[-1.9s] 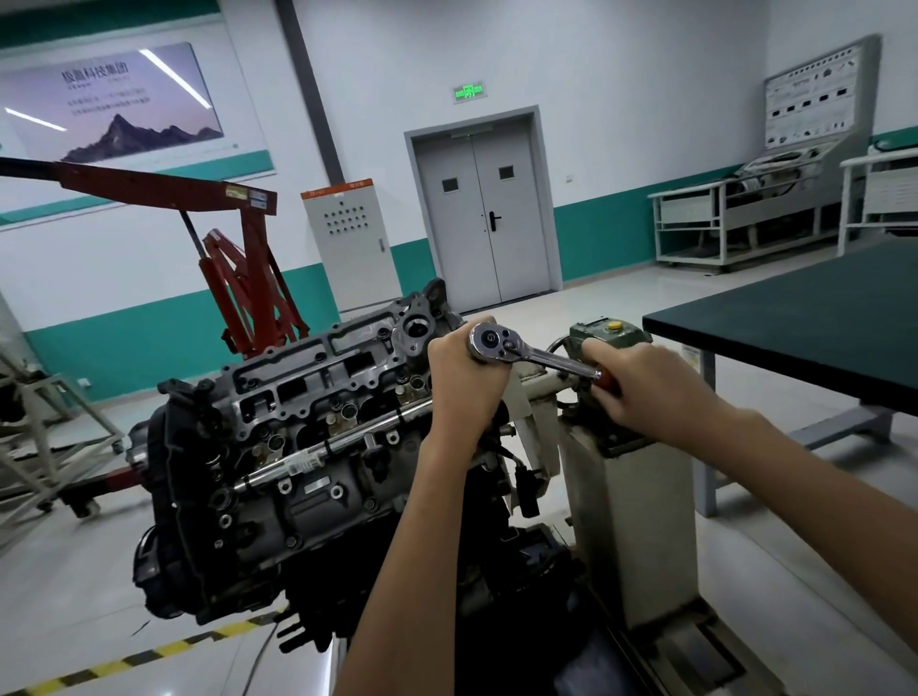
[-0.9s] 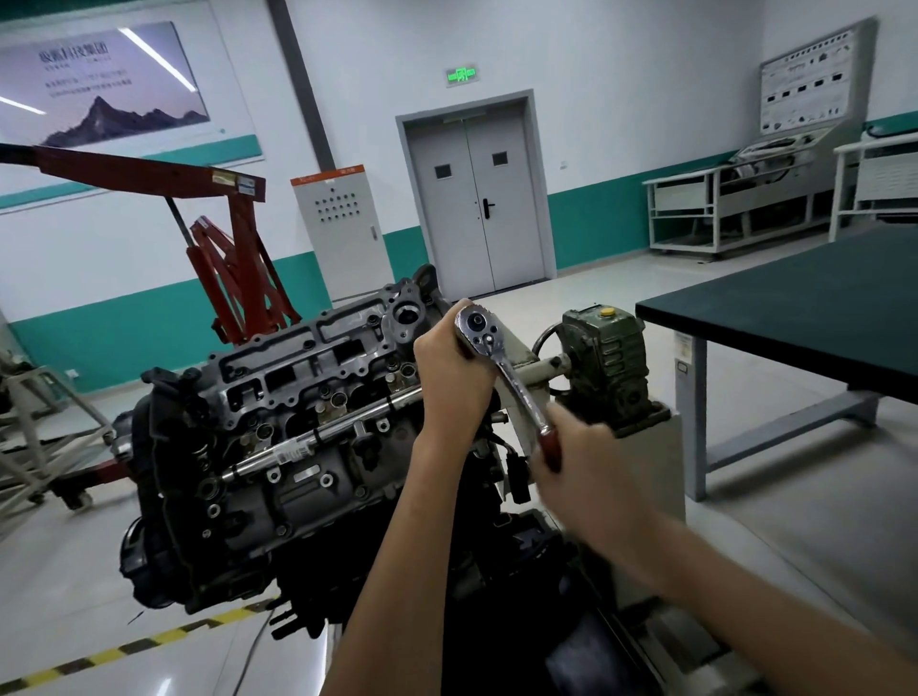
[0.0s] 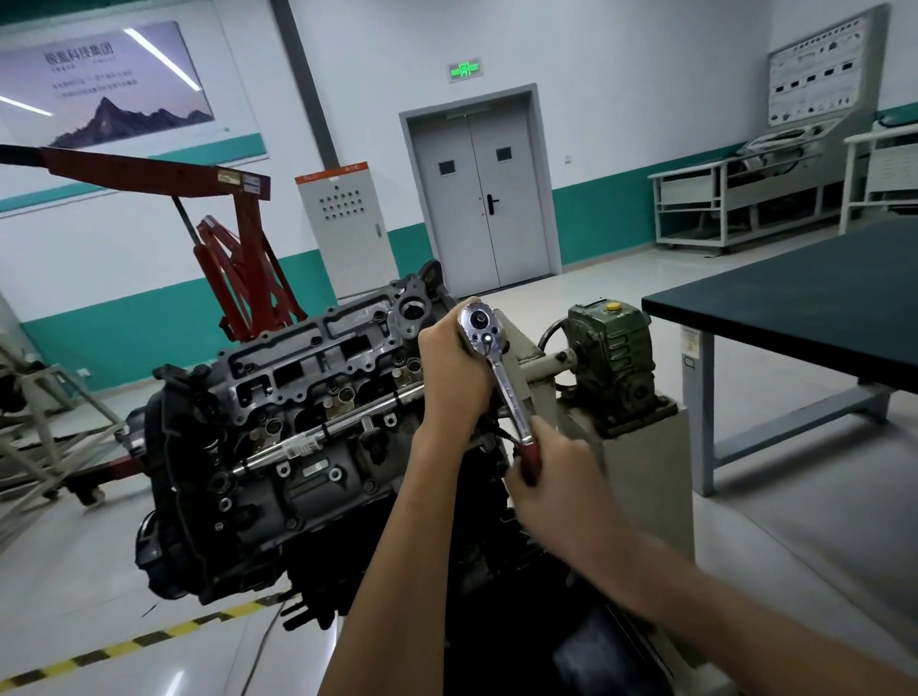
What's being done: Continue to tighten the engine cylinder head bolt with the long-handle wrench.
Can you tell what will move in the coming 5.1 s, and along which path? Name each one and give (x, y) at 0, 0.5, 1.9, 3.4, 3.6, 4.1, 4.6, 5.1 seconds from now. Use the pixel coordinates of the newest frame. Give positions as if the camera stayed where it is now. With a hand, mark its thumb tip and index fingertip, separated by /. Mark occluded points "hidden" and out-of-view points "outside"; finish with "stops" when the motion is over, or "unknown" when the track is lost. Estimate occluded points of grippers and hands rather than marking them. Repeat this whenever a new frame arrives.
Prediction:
chrome ratchet wrench with red handle: (508, 392) (523, 376) (538, 364) (520, 375) (502, 389) (533, 370) (545, 339) (509, 391)
right hand: (513, 461)/(519, 460) (537, 435)/(542, 422) (555, 421)/(556, 409) (540, 437)/(542, 427) (503, 463)/(512, 460) (546, 430)/(552, 422) (590, 371)/(591, 353) (519, 457)/(526, 452)

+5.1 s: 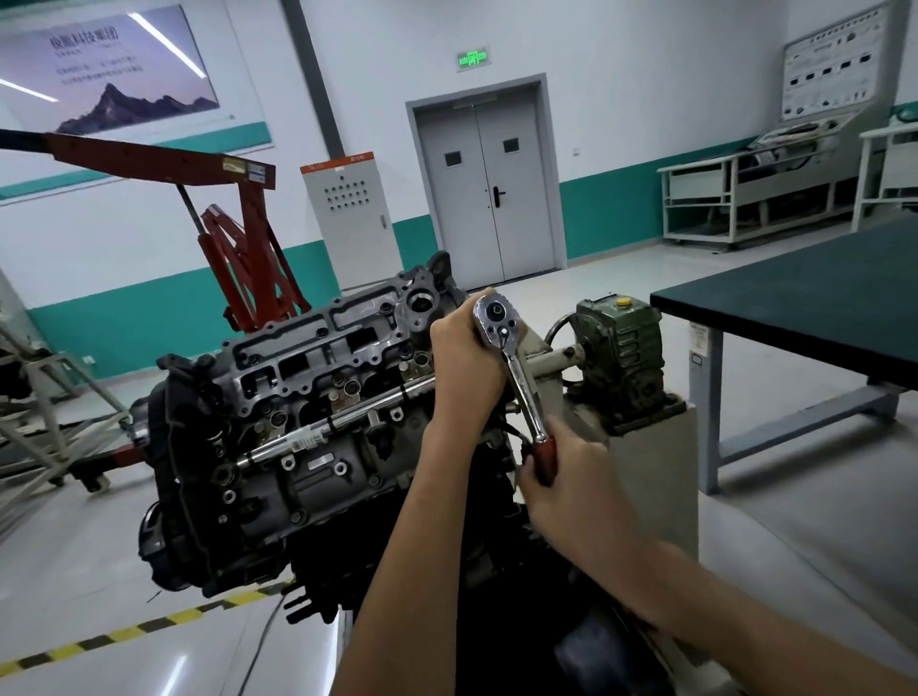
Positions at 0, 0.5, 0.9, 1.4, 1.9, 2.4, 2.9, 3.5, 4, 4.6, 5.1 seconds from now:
chrome ratchet wrench with red handle: (522, 386) (528, 381) (552, 343) (511, 391) (534, 376) (556, 334) (520, 387) (507, 389) (553, 348) (558, 329) (523, 385)
right hand: (530, 454)/(539, 448) (538, 448)/(544, 442) (593, 377)/(595, 358) (516, 465)/(520, 461) (546, 442)/(547, 428) (599, 360)/(598, 342) (522, 459)/(527, 452) (502, 468)/(509, 460) (583, 391)/(582, 376) (600, 359)/(600, 340) (524, 458)/(530, 454)

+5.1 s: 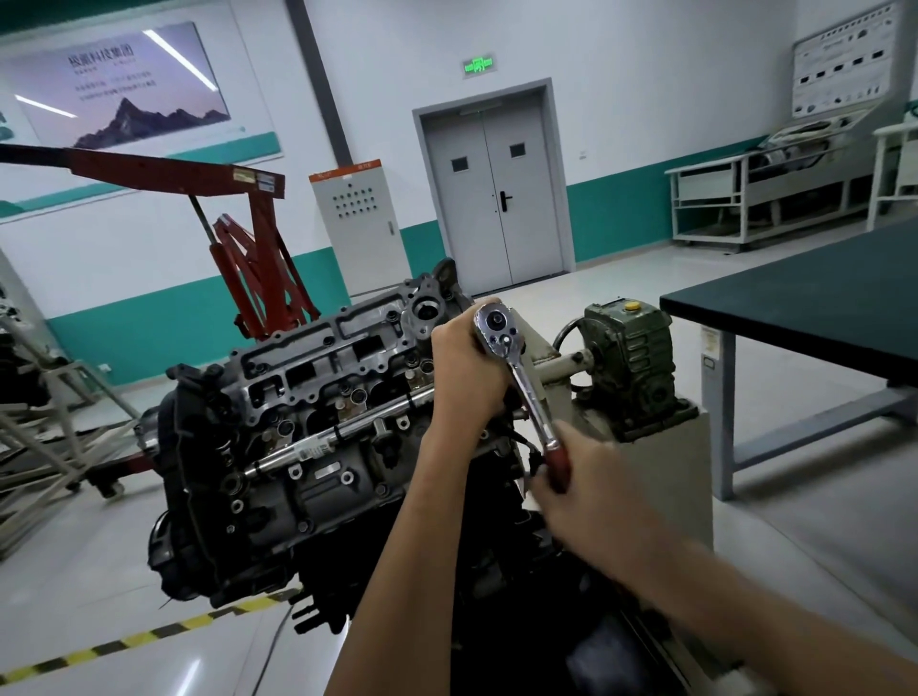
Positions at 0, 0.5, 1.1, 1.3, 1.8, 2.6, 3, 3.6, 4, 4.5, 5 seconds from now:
chrome ratchet wrench with red handle: (529, 395) (538, 381) (564, 346) (528, 393) (562, 349) (559, 372) (547, 382) (530, 397) (561, 361) (561, 364) (524, 394)
right hand: (531, 470)/(537, 466) (547, 450)/(554, 445) (603, 387)/(607, 372) (527, 463)/(529, 458) (603, 376)/(608, 361) (588, 426)/(590, 414) (564, 445)/(569, 435) (530, 470)/(541, 470) (600, 404)/(599, 386) (595, 405)/(591, 386) (524, 470)/(528, 460)

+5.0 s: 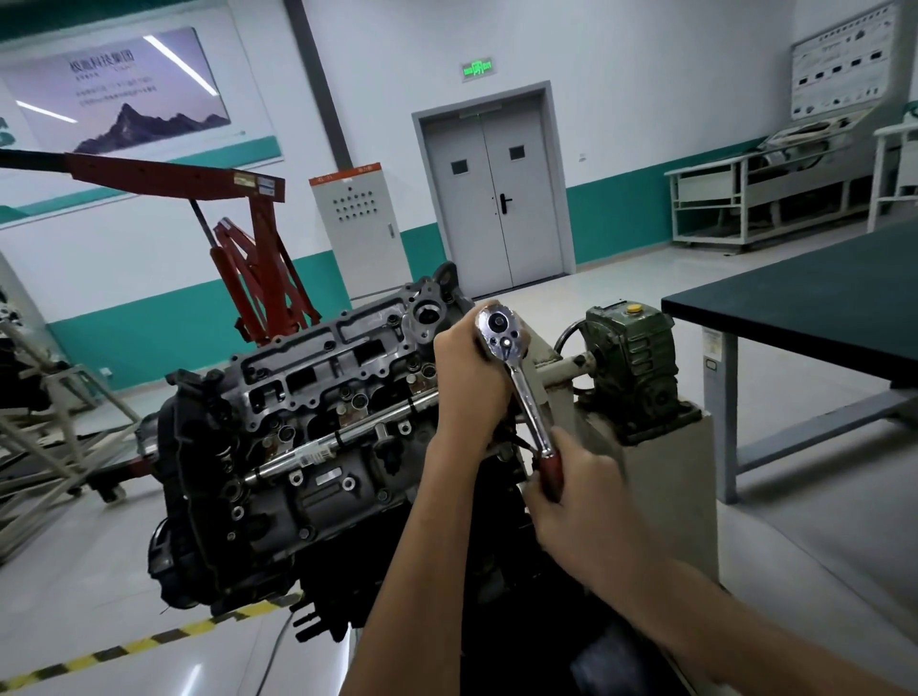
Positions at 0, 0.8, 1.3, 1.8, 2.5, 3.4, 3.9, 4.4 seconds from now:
chrome ratchet wrench with red handle: (526, 399) (536, 399) (525, 402) (563, 361) (566, 358) (556, 387) (565, 361) (523, 403)
right hand: (527, 476)/(531, 467) (547, 474)/(545, 465) (522, 474)/(527, 470) (603, 394)/(605, 380) (603, 399)/(602, 382) (573, 448)/(575, 436) (604, 399)/(595, 379) (520, 484)/(523, 481)

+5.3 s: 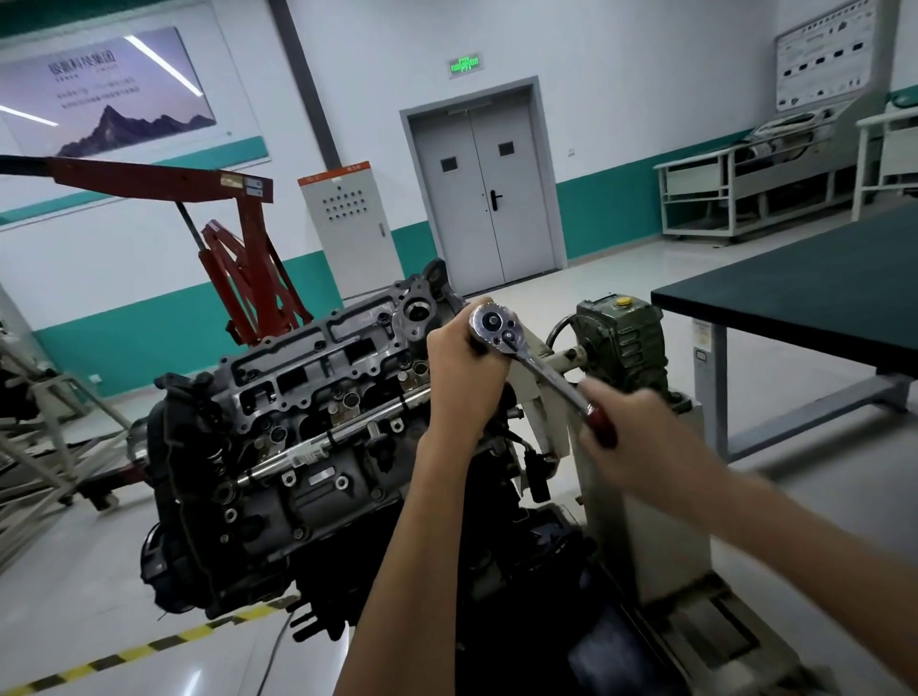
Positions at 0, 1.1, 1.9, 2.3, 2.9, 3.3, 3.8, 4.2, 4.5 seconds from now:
chrome ratchet wrench with red handle: (546, 375) (544, 374) (542, 382) (548, 369) (515, 403) (563, 354) (544, 382) (531, 387) (539, 387)
right hand: (582, 419)/(580, 401) (568, 432)/(566, 413) (555, 450)/(556, 440) (577, 427)/(578, 411) (500, 490)/(510, 485) (606, 395)/(599, 378) (578, 435)/(576, 421) (532, 465)/(537, 452) (558, 460)/(558, 444)

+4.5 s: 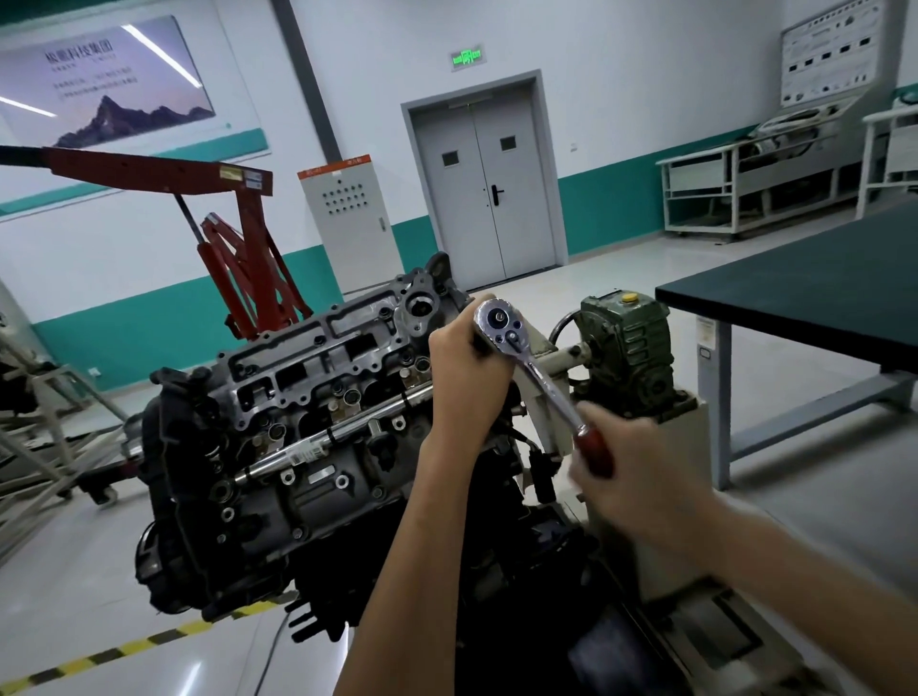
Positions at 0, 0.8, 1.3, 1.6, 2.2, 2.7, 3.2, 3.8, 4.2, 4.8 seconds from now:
chrome ratchet wrench with red handle: (546, 386) (567, 359) (518, 401) (568, 345) (566, 354) (519, 403) (559, 365) (567, 341) (519, 400) (534, 384)
right hand: (565, 461)/(566, 445) (602, 411)/(597, 397) (523, 486)/(524, 473) (615, 380)/(604, 359) (605, 405)/(597, 393) (515, 489)/(522, 489) (595, 419)/(589, 405) (616, 375)/(608, 355) (514, 487)/(517, 476) (550, 459)/(546, 441)

